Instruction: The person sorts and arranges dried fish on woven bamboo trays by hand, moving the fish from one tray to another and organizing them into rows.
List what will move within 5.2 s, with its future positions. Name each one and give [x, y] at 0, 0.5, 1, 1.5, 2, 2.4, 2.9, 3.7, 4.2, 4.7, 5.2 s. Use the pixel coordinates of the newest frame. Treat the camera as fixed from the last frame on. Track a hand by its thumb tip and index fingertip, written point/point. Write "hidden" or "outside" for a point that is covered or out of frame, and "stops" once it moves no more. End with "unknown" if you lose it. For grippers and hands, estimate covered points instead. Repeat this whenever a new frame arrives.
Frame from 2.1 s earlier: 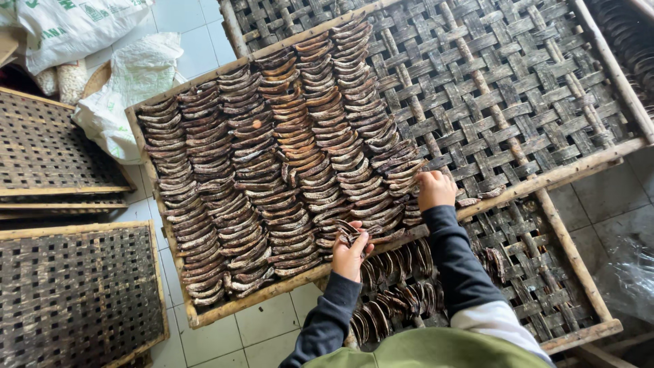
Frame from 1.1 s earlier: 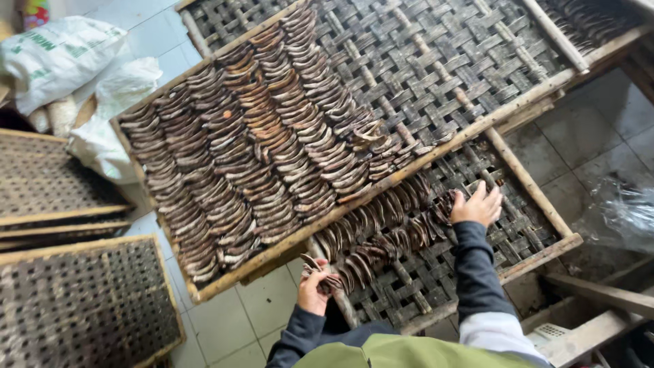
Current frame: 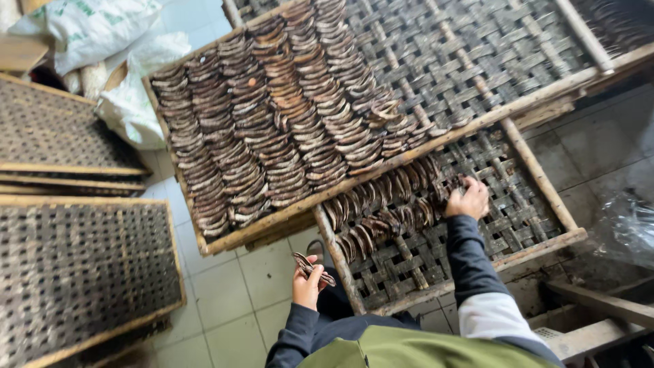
bunch of curved dried fish: [314, 270] [314, 274] [309, 280] [352, 262] [356, 257] [370, 257] [403, 247] stops
small orange-brown dried fish: hidden hidden hidden hidden hidden [448, 208] [483, 204] [474, 220] [473, 133] [475, 118] [473, 119]
left hand: [320, 267]/[316, 259] [321, 271]/[317, 262] [320, 276]/[313, 268] [359, 258]/[352, 255] [363, 254]/[354, 250] [377, 261]/[367, 252] [454, 219]/[451, 192] [456, 226]/[446, 216] [468, 145]/[458, 140] [463, 188]/[458, 178] [457, 226]/[452, 208]
right hand: [457, 191]/[466, 180] [446, 201]/[454, 186] [463, 186]/[486, 176] [451, 196]/[466, 181] [445, 207]/[449, 190] [460, 216]/[458, 208] [490, 212]/[480, 201] [482, 222]/[472, 205] [495, 126]/[488, 122] [485, 116]/[479, 110] [483, 117]/[481, 113]

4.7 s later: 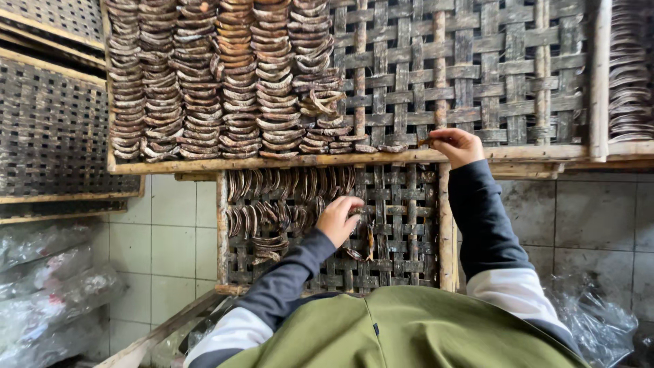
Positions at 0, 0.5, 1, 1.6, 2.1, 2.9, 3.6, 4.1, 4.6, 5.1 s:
thin dark dried fish: [353, 252] [353, 250] [357, 232] [368, 234] [435, 149] [461, 131] [446, 134] [453, 136] [461, 131] [461, 131]
golden-brown dried fish: [370, 243] [370, 243] [370, 243] [370, 243] [359, 218] [366, 208] [373, 206] [381, 202] [468, 153] [498, 131]
left hand: [359, 214]/[359, 202] [347, 245]/[350, 226] [349, 250]/[355, 246] [354, 239]/[357, 231] [350, 225]/[354, 220] [358, 215]/[361, 210] [364, 214]/[368, 209] [373, 208]/[378, 205] [383, 209]/[386, 203] [291, 221]/[287, 212]
right hand: [436, 143]/[434, 135] [430, 144]/[429, 139] [383, 212]/[365, 207] [388, 237]/[384, 234] [447, 153]/[438, 150] [474, 132]/[471, 127] [453, 132]/[451, 127] [451, 141]/[451, 130] [479, 153]/[482, 148] [512, 134]/[514, 127]

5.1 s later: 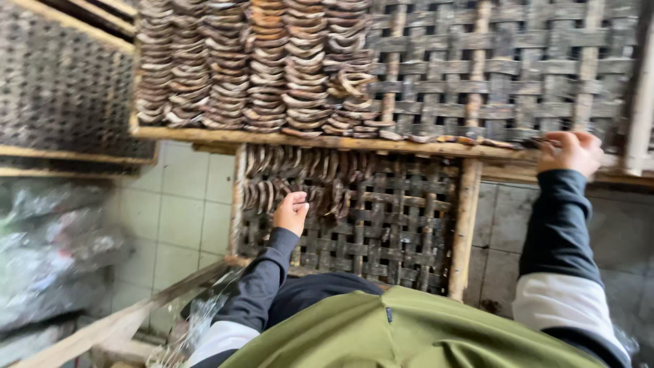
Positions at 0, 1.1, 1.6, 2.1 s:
golden-brown dried fish: [535, 142] [477, 139] stops
left hand: [306, 205]/[304, 195] [323, 188]/[330, 181] [295, 185]/[300, 173] [307, 181]/[311, 175]
right hand: [546, 147]/[550, 141] [339, 214]/[336, 211] [328, 191]/[328, 173] [324, 200]/[319, 178]

